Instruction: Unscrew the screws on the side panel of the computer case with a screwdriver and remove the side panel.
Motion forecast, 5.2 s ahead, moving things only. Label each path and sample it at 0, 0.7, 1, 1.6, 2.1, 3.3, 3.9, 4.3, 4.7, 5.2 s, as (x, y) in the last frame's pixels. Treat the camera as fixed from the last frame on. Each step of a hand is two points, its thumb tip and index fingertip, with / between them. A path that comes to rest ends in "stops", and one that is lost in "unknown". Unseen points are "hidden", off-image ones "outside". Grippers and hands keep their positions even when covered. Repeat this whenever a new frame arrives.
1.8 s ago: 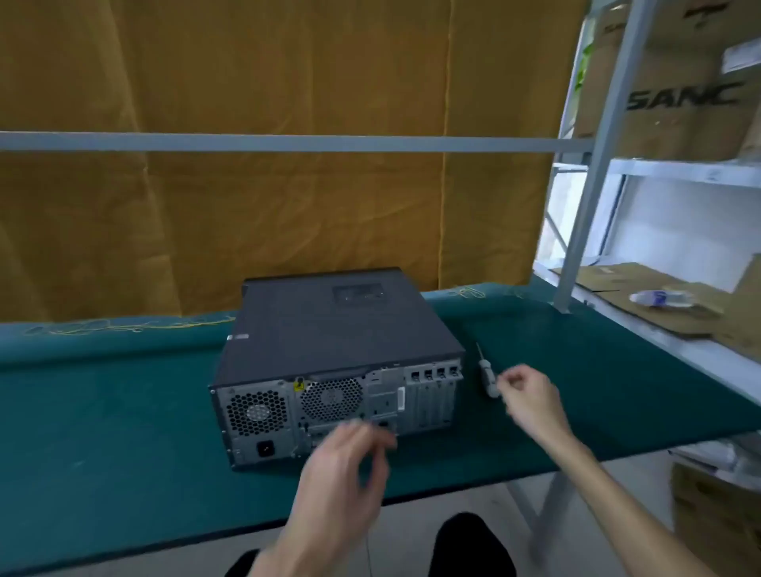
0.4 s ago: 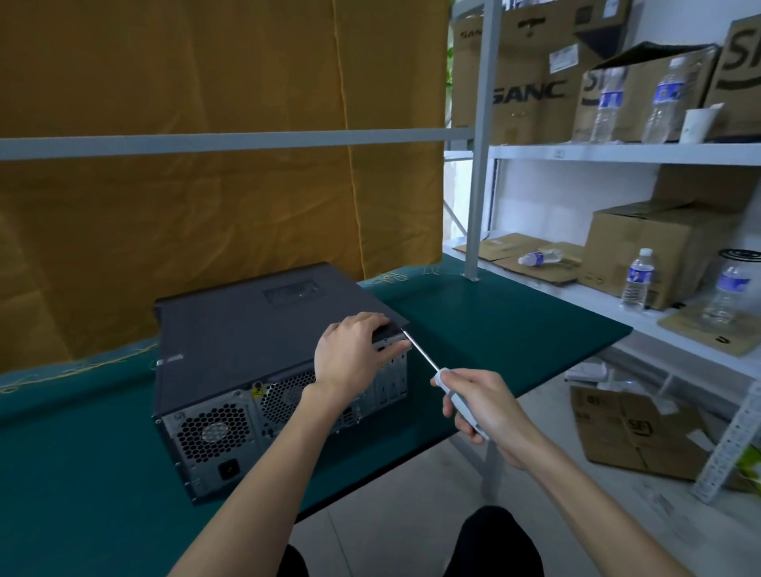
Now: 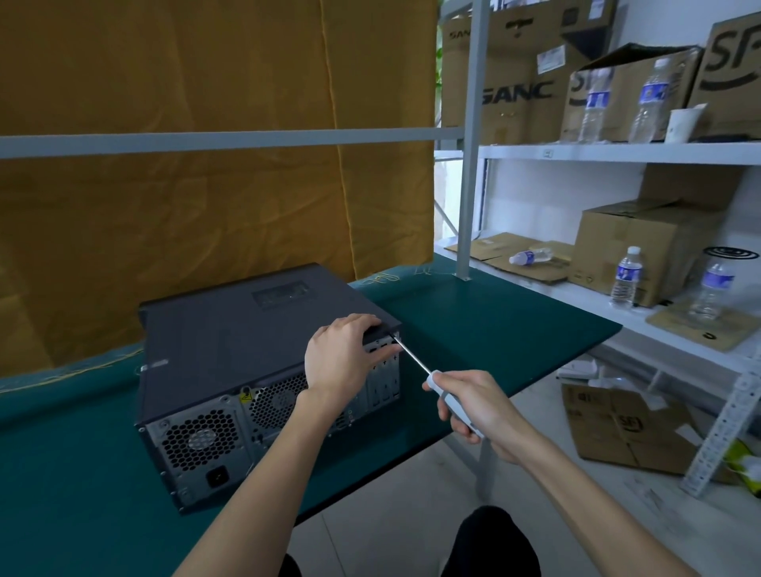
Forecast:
left hand: (400, 342)/(376, 320) (398, 339)/(376, 318) (389, 331)/(378, 326) (406, 335)/(418, 337) (408, 338)/(417, 340) (404, 335)/(418, 336) (398, 331)/(410, 336) (392, 332)/(407, 333) (390, 332)/(399, 337) (391, 329)/(406, 334)
right hand: (433, 376)/(423, 389) (433, 371)/(419, 394) (430, 368)/(413, 393) (422, 369)/(422, 377) (417, 382)/(420, 378) (416, 364)/(422, 387) (416, 368)/(411, 385) (419, 369)/(416, 385) (428, 367)/(415, 383) (425, 383)/(423, 395)

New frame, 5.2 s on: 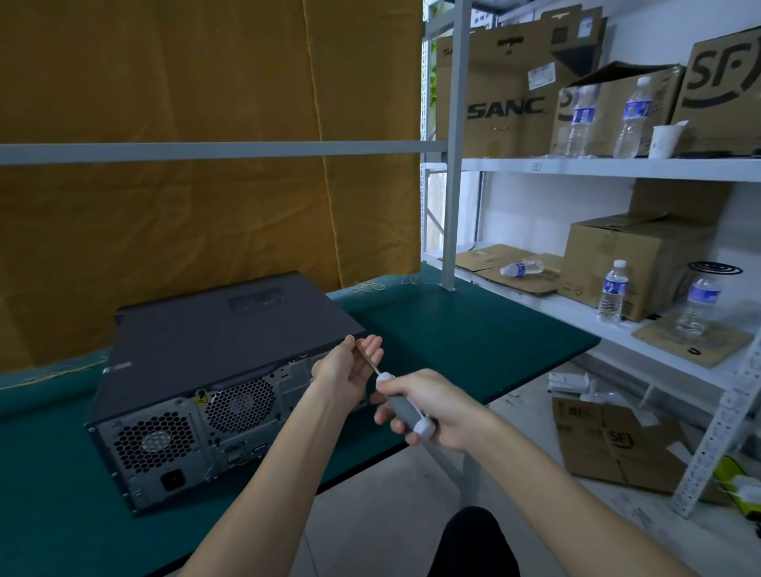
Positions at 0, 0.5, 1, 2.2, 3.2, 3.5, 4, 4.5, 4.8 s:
grey and white screwdriver: (395, 396) (394, 392) (387, 390) (365, 310) (335, 308) (266, 422) (233, 478) (231, 476) (213, 478)
left hand: (356, 337)/(372, 341) (360, 336)/(370, 345) (359, 335)/(369, 343) (324, 300)/(321, 294) (271, 327)/(275, 314) (212, 381)/(206, 354) (195, 409)/(184, 380) (196, 406)/(183, 380) (171, 403)/(165, 410)
right hand: (377, 390)/(376, 402) (384, 393)/(387, 407) (382, 394)/(383, 403) (369, 320)/(370, 324) (325, 297)/(318, 304) (250, 399)/(247, 417) (213, 450)/(208, 470) (212, 451)/(206, 471) (190, 445)/(178, 470)

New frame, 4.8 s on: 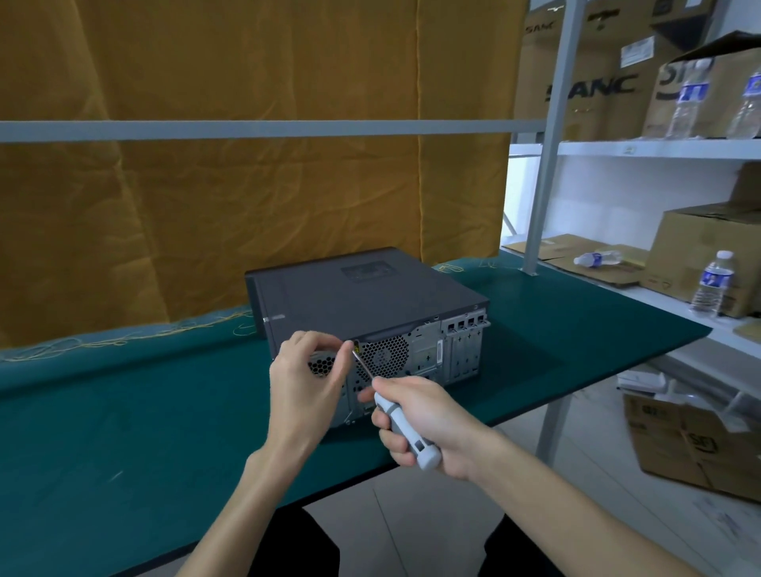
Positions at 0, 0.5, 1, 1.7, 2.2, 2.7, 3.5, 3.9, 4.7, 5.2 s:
left hand: (349, 346)/(346, 351) (366, 351)/(377, 357) (364, 347)/(386, 349) (370, 350)/(379, 358) (367, 351)/(380, 358) (364, 352)/(382, 355) (362, 352)/(380, 356) (364, 354)/(375, 367) (360, 337)/(369, 347) (358, 337)/(367, 349)
right hand: (372, 382)/(362, 402) (367, 386)/(361, 412) (371, 376)/(354, 409) (362, 390)/(364, 404) (362, 389)/(364, 411) (366, 379)/(356, 408) (355, 384)/(350, 412) (363, 396)/(360, 413) (368, 401)/(371, 409) (377, 413)/(383, 408)

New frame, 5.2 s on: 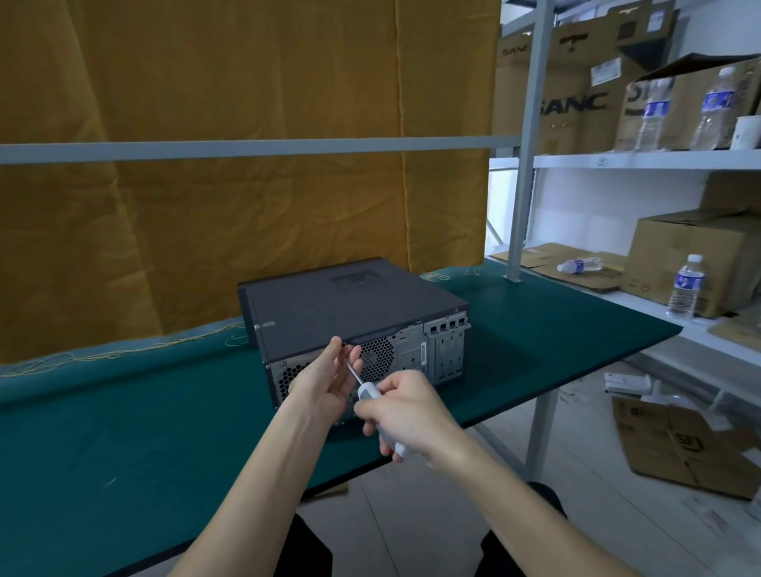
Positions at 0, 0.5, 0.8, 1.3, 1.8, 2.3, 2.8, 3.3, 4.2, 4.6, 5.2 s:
grey and white screwdriver: (373, 402) (374, 411) (375, 401) (447, 380) (450, 286) (468, 299) (436, 307) (452, 318) hidden hidden hidden
small metal screw: (342, 352) (342, 353) (343, 354) (345, 313) (417, 291) hidden hidden hidden hidden hidden hidden
left hand: (345, 340)/(353, 351) (346, 339)/(354, 350) (343, 348)/(348, 352) (340, 311)/(345, 316) (417, 292)/(419, 291) (415, 279)/(413, 275) (414, 277)/(414, 273) (413, 279)/(414, 275) (380, 343)/(343, 297) (379, 347)/(346, 301) (377, 339)/(337, 321)
right hand: (361, 408)/(367, 404) (359, 401)/(364, 414) (365, 399)/(381, 400) (421, 384)/(431, 386) (418, 289)/(421, 294) (462, 309)/(460, 310) (439, 311)/(443, 315) (452, 314)/(454, 319) (391, 348)/(382, 296) (392, 349)/(389, 303) (395, 339)/(386, 300)

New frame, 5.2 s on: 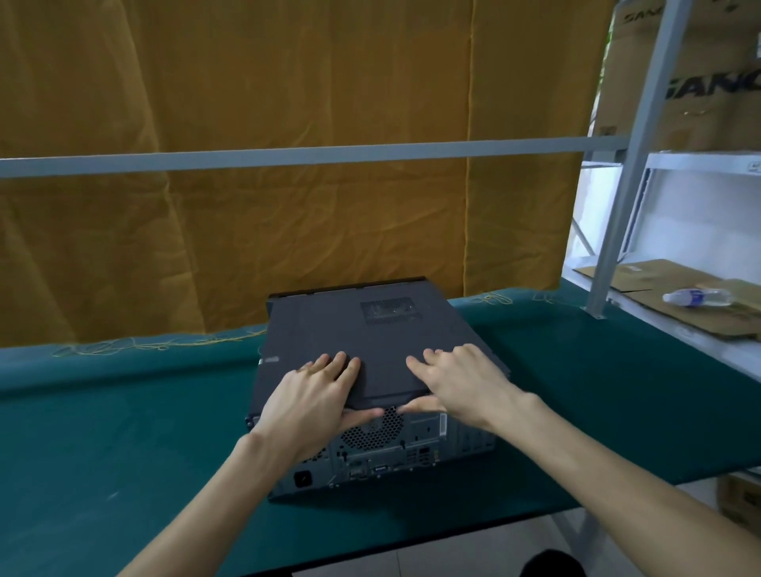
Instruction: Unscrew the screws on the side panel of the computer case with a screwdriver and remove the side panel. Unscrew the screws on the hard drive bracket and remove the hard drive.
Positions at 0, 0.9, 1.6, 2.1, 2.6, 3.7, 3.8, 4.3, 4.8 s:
computer case side panel: (365, 345) (361, 347) (360, 349) (360, 349) (356, 343) (479, 179) (500, 187) (611, 301) (609, 361)
left hand: (379, 408)/(345, 368) (381, 404)/(340, 379) (382, 400)/(339, 383) (376, 405)/(336, 385) (374, 389)/(336, 367) (397, 227)/(413, 239) (420, 223)/(429, 221) (511, 305)/(505, 317) (476, 327)/(464, 313)
right hand: (402, 410)/(407, 348) (432, 404)/(431, 354) (450, 396)/(448, 352) (449, 393)/(444, 350) (447, 375)/(445, 334) (455, 293)/(454, 311) (500, 280)/(492, 288) (620, 346)/(623, 336) (610, 393)/(615, 388)

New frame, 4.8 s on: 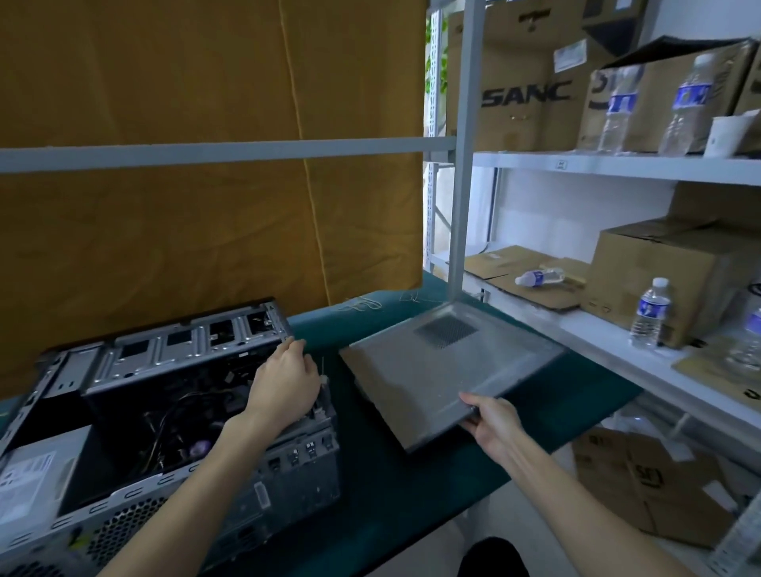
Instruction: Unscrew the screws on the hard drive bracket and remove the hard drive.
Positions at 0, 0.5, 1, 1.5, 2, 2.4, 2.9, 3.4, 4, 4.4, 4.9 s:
grey and white screwdriver: hidden hidden (321, 375) (321, 375) (321, 375) (324, 378) (343, 344) (333, 337) (346, 369) (350, 376) (343, 382)
computer case side panel: (449, 365) (446, 380) (440, 376) (440, 380) (446, 382) (442, 374) (442, 374) (442, 374) (439, 385) (423, 402) (417, 399)
left hand: (309, 354)/(301, 338) (308, 357)/(302, 354) (291, 354)/(303, 336) (279, 354)/(299, 341) (279, 346)/(298, 339) (279, 347)/(298, 340) (278, 345)/(297, 339) (277, 341)/(296, 339) (277, 346)/(295, 338) (285, 368)/(296, 353) (281, 391)/(291, 385)
right hand: (455, 396)/(460, 389) (472, 421)/(491, 436) (372, 407)/(371, 392) (342, 374)/(342, 368) (340, 359)/(340, 362) (313, 374)/(329, 378) (348, 367)/(347, 367) (343, 360)/(341, 361) (355, 383)/(356, 388) (341, 393)/(355, 399) (340, 398)/(341, 389)

